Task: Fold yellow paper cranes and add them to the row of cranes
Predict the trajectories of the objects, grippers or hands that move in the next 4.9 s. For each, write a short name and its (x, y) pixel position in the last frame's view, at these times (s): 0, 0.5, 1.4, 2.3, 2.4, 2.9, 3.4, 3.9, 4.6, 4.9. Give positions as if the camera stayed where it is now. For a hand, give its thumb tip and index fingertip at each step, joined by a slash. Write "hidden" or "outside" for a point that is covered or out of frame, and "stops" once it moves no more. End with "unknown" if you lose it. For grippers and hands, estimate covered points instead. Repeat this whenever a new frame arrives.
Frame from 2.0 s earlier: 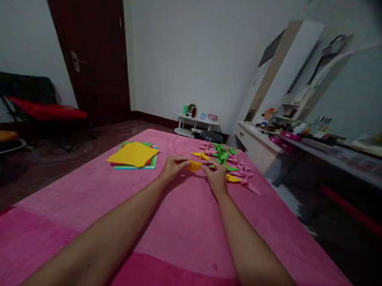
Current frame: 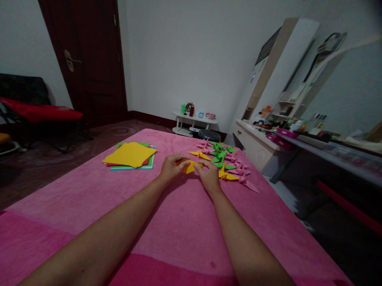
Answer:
folded yellow origami paper: (190, 167) (188, 171) (188, 174) (194, 198) (193, 198) (193, 196) (193, 193) (194, 199) stops
left hand: (189, 162)/(190, 161) (190, 163)/(191, 166) (191, 166)/(187, 170) (187, 204)/(190, 208) (187, 204)/(191, 208) (189, 202)/(192, 201) (192, 196)/(194, 196) (189, 204)/(192, 206) (189, 204)/(192, 205) (188, 204)/(192, 201)
right hand: (196, 164)/(195, 164) (195, 166)/(194, 167) (196, 169)/(196, 174) (202, 203)/(197, 198) (201, 204)/(195, 201) (200, 201)/(196, 201) (197, 197)/(192, 198) (197, 205)/(194, 199) (198, 203)/(194, 202) (198, 202)/(194, 203)

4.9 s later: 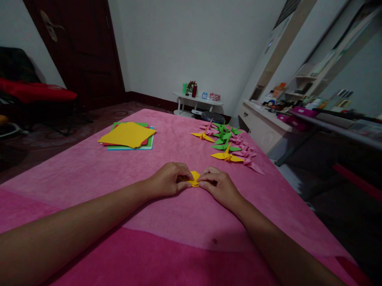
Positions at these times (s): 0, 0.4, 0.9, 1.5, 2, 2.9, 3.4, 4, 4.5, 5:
folded yellow origami paper: (195, 179) (196, 175) (192, 165) (194, 169) (194, 169) (194, 169) (194, 169) (195, 169) (196, 154) (196, 164)
left hand: (190, 185)/(194, 182) (193, 181)/(193, 181) (191, 173)/(191, 173) (191, 174)/(194, 174) (190, 170)/(191, 171) (190, 169)/(187, 170) (189, 170)/(186, 170) (183, 168)/(182, 166) (192, 155)/(194, 152) (194, 160)/(191, 166)
right hand: (200, 182)/(196, 183) (200, 182)/(197, 184) (199, 171)/(197, 171) (201, 174)/(199, 176) (200, 171)/(200, 175) (201, 171)/(201, 174) (202, 172)/(202, 174) (202, 175)/(206, 171) (201, 163)/(205, 171) (202, 163)/(206, 171)

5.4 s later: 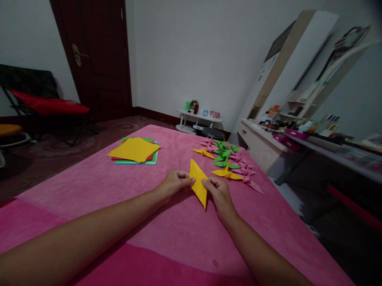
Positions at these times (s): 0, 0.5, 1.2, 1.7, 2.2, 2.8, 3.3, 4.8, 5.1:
folded yellow origami paper: (199, 183) (196, 183) (186, 198) stops
left hand: (197, 180)/(194, 184) (195, 178)/(194, 183) (189, 195)/(192, 192) (182, 196)/(186, 197) (183, 206)/(187, 199) (187, 200)/(185, 200) (183, 204)/(183, 207) (180, 200)/(177, 202) (180, 201)/(178, 201)
right hand: (203, 181)/(206, 189) (201, 183)/(203, 190) (199, 191)/(196, 193) (195, 204)/(190, 198) (195, 203)/(190, 198) (192, 200)/(190, 202) (192, 203)/(191, 205) (192, 199)/(194, 202) (191, 201)/(194, 201)

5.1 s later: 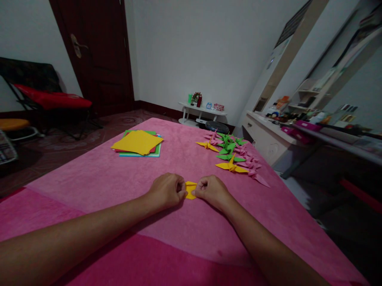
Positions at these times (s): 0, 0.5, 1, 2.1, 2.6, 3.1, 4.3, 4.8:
folded yellow origami paper: (190, 190) (191, 190) (195, 177) (197, 181) (199, 179) (199, 178) (203, 179) (202, 188)
left hand: (184, 193)/(182, 193) (177, 193)/(179, 187) (189, 180)/(192, 172) (194, 171)/(196, 170) (196, 174)/(197, 160) (196, 179)/(193, 160) (198, 181)/(201, 178) (199, 190)/(200, 188)
right hand: (195, 193)/(198, 193) (203, 193)/(203, 183) (203, 185)/(208, 187) (204, 177)/(204, 183) (205, 175)/(206, 181) (204, 174)/(205, 179) (209, 179)/(201, 179) (204, 185)/(201, 187)

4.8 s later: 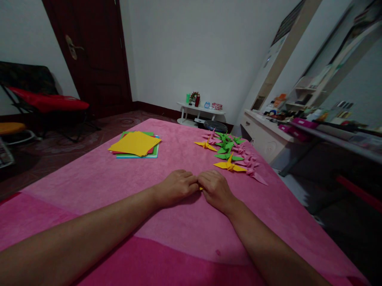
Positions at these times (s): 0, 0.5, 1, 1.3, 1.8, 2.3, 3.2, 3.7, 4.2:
folded yellow origami paper: (201, 188) (195, 185) (196, 183) (196, 183) (195, 184) (195, 184) (195, 184) (194, 183) (198, 167)
left hand: (197, 190)/(198, 188) (188, 189)/(193, 191) (190, 188)/(193, 190) (191, 185)/(192, 187) (191, 185)/(187, 188) (189, 185)/(186, 188) (188, 184)/(186, 187) (185, 185)/(189, 178) (189, 165)/(188, 156)
right hand: (202, 185)/(199, 187) (202, 192)/(201, 191) (203, 191)/(199, 193) (203, 188)/(201, 192) (202, 187)/(202, 191) (202, 187)/(204, 192) (203, 187)/(204, 190) (202, 189)/(202, 181) (202, 177)/(208, 183)

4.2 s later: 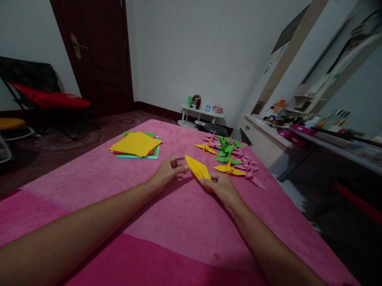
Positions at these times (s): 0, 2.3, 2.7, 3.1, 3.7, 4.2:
folded yellow origami paper: (198, 169) (191, 186) (187, 188) (187, 187) (188, 192) (188, 192)
left hand: (189, 167)/(188, 158) (186, 189)/(188, 186) (186, 189)/(190, 188) (184, 192)/(193, 186) (185, 191)/(190, 191) (185, 199)/(189, 198)
right hand: (202, 180)/(208, 186) (197, 191)/(194, 190) (193, 192)/(192, 190) (198, 188)/(194, 189) (194, 195)/(193, 195) (193, 199)/(192, 201)

